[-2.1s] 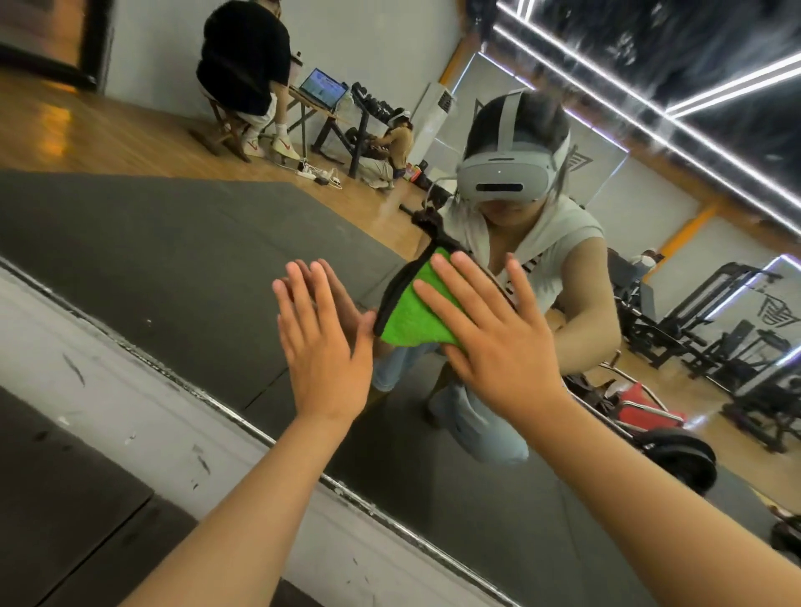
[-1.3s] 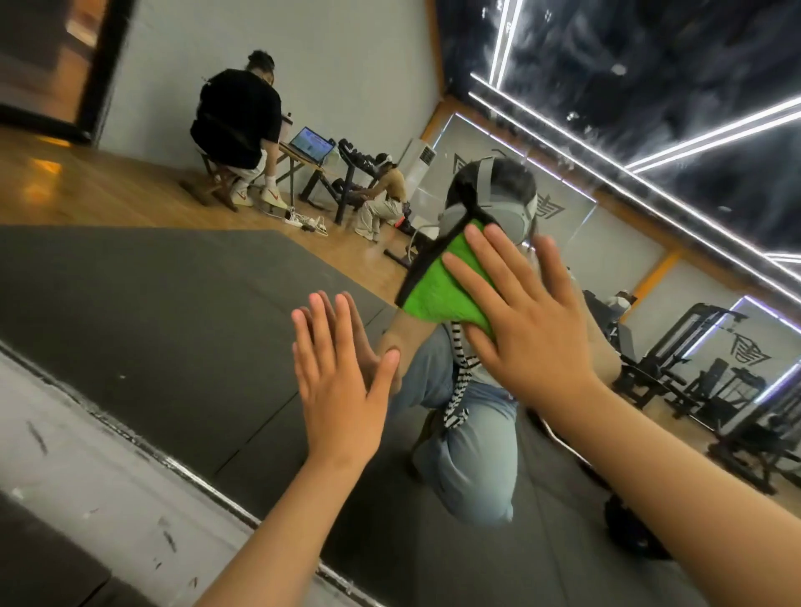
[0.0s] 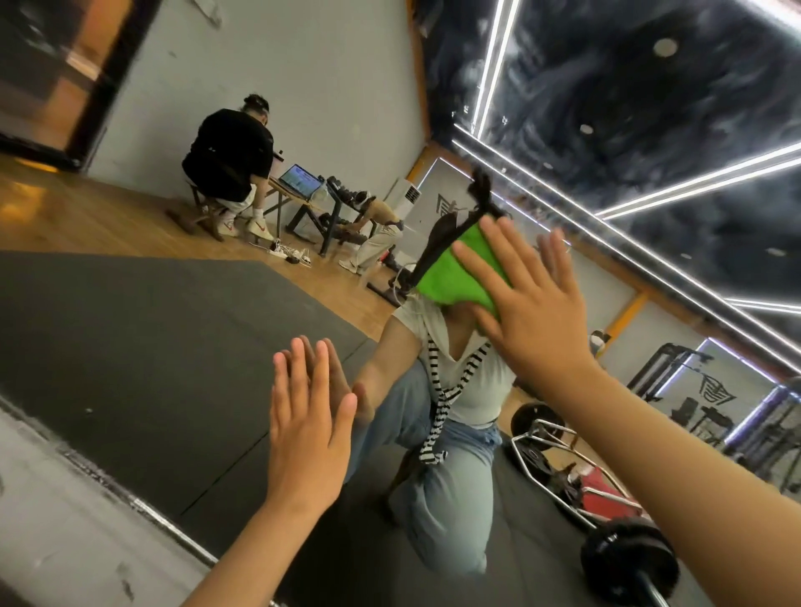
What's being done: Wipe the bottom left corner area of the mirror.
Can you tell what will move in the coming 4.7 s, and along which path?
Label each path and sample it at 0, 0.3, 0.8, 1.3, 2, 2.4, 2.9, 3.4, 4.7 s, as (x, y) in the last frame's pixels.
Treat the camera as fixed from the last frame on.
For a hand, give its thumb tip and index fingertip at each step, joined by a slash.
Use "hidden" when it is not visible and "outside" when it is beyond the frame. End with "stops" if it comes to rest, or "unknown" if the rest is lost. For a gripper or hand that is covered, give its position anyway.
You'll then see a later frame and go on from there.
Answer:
green cleaning cloth with black trim: (473, 265) (408, 254) (410, 332) (406, 286) (391, 290) (407, 329) (386, 303) (429, 177) (376, 241)
left hand: (350, 395)/(311, 339) (340, 391)/(316, 339) (338, 393)/(317, 338) (337, 394)/(315, 338) (330, 385)/(307, 338) (319, 391)/(301, 339) (314, 394)/(297, 336) (317, 390)/(295, 336) (336, 400)/(312, 354)
right hand: (461, 294)/(463, 237) (401, 278)/(400, 222) (414, 352)/(397, 302) (403, 312)/(401, 261) (388, 314)/(386, 263) (407, 347)/(400, 294) (391, 325)/(382, 273) (407, 202)/(424, 141) (363, 268)/(374, 210)

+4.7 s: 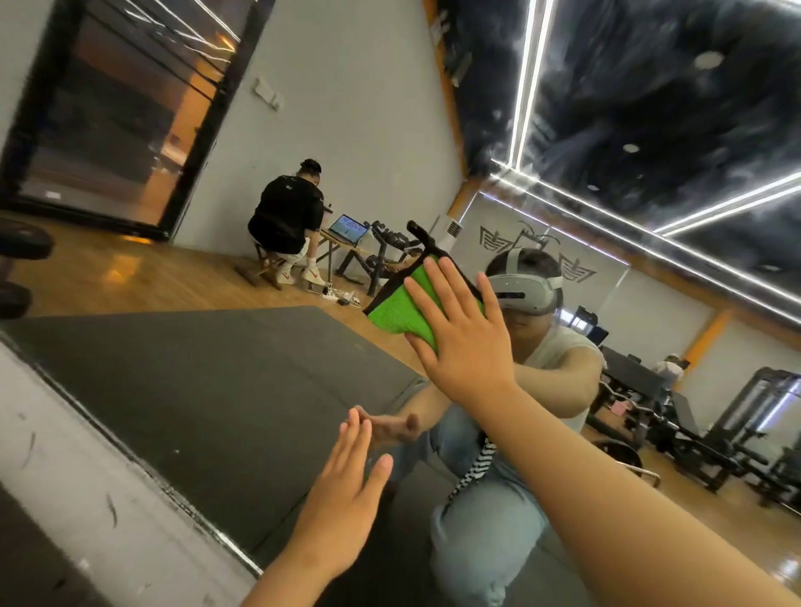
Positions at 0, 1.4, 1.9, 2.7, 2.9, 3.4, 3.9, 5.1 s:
green cleaning cloth with black trim: (418, 300) (417, 256) (419, 284) (385, 290) (364, 363) (347, 388) (357, 380) (302, 475)
left hand: (389, 446)/(366, 402) (343, 374)/(339, 324) (343, 376)/(336, 324) (329, 406)/(323, 357) (321, 433)/(315, 382) (342, 406)/(321, 385) (349, 395)/(355, 352) (329, 495)/(314, 448)
right hand: (408, 325)/(414, 273) (410, 275)/(420, 226) (416, 304)/(418, 253) (377, 314)/(384, 260) (365, 388)/(355, 335) (340, 412)/(341, 354) (382, 361)/(371, 322) (396, 342)/(396, 302)

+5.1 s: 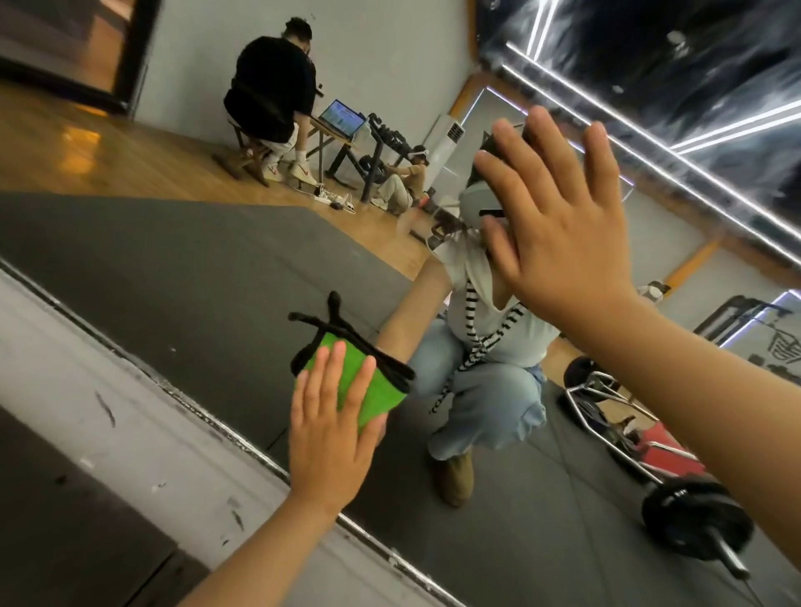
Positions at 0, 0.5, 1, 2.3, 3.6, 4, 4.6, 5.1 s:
green cleaning cloth with black trim: (348, 378) (308, 419) (308, 438) (287, 318) (375, 238) (433, 93) (456, 70) outside
left hand: (382, 401)/(362, 347) (330, 415)/(286, 392) (329, 436)/(277, 417) (345, 302)/(321, 249) (385, 267)/(450, 230) (465, 148)/(504, 51) (485, 130)/(544, 79) (604, 5)/outside
right hand: (493, 204)/(497, 143) (491, 204)/(496, 140) (492, 203)/(496, 138) (497, 197)/(501, 135) (489, 209)/(493, 143) (485, 211)/(488, 149) (514, 188)/(562, 103) (528, 184)/(584, 109)

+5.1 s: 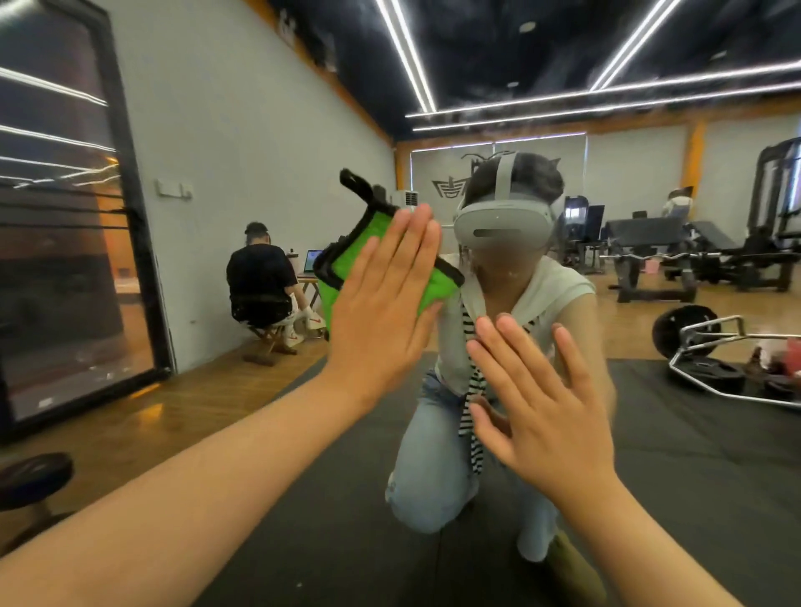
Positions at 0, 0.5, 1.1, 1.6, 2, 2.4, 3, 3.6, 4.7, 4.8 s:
green cleaning cloth with black trim: (386, 273) (390, 215) (372, 193) (343, 221) (304, 224) (296, 244) (371, 330) (404, 451) (384, 552) (400, 551)
left hand: (441, 289)/(428, 219) (451, 249)/(458, 177) (437, 200)/(424, 136) (393, 259)/(388, 185) (360, 245)/(345, 176) (340, 253)/(303, 193) (386, 365)/(405, 301) (454, 461)/(410, 409) (420, 535)/(363, 522) (432, 532)/(378, 520)

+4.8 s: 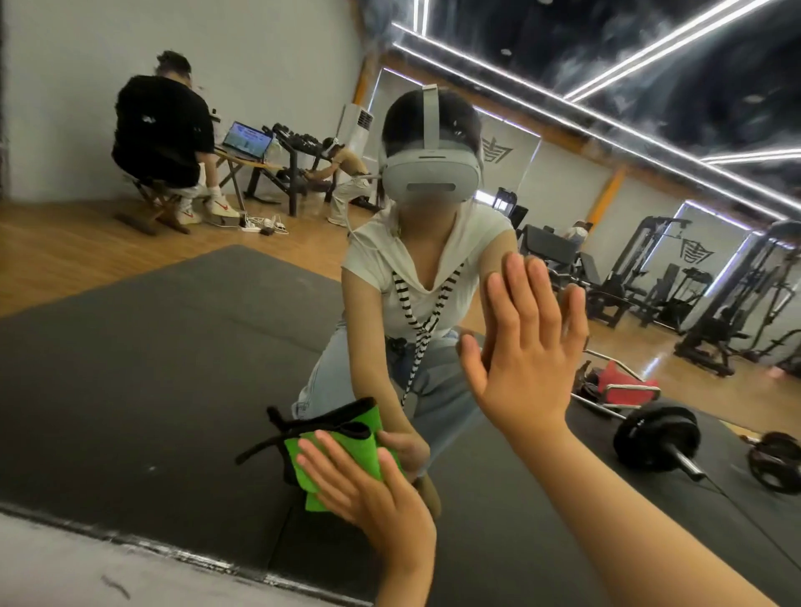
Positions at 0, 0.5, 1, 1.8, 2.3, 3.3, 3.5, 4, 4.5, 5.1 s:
green cleaning cloth with black trim: (335, 453) (362, 471) (361, 481) (345, 523) (336, 544) (305, 560) (300, 550) (288, 542) (238, 531) (180, 487)
left hand: (374, 442)/(316, 422) (400, 474)/(348, 438) (399, 479)/(346, 443) (378, 510)/(319, 498) (364, 532)/(308, 522) (330, 542)/(272, 544) (325, 538)/(267, 528) (313, 526)/(256, 516) (260, 514)/(199, 505) (195, 459)/(129, 462)
right hand: (469, 322)/(502, 267) (473, 321)/(505, 265) (401, 411)/(370, 370) (395, 412)/(370, 364) stops

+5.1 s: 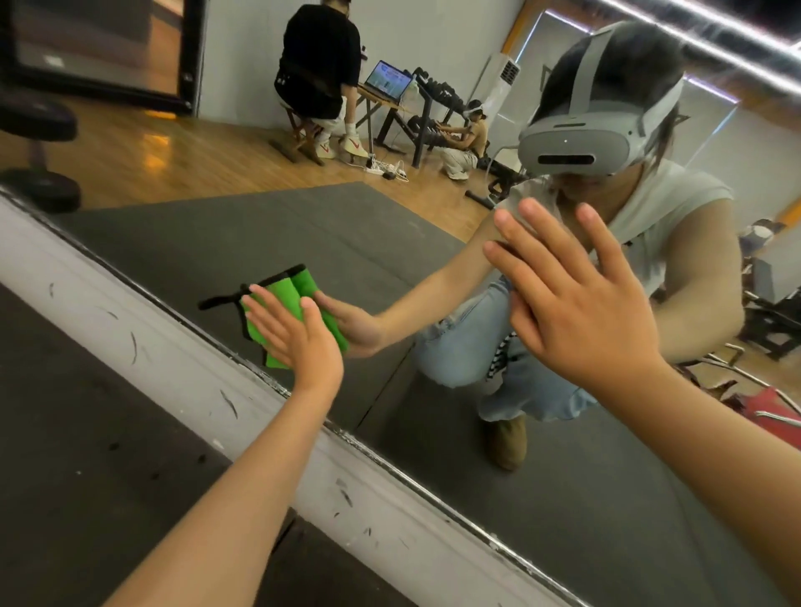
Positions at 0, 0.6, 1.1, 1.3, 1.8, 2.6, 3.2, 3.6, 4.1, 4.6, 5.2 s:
green cleaning cloth with black trim: (288, 319) (388, 276) (427, 162) (435, 191) (463, 92) outside outside outside outside outside outside
left hand: (304, 295)/(252, 286) (428, 301)/(400, 240) (455, 209)/(463, 114) (465, 245)/(490, 166) (463, 161)/(536, 84) (605, 33)/outside outside outside outside outside outside
right hand: (514, 276)/(501, 220) (512, 282)/(496, 223) (511, 288)/(495, 224) (511, 290)/(496, 229) (513, 286)/(496, 224) (509, 297)/(495, 229) (509, 304)/(491, 234) (510, 309)/(491, 240) (509, 305)/(491, 234) stops

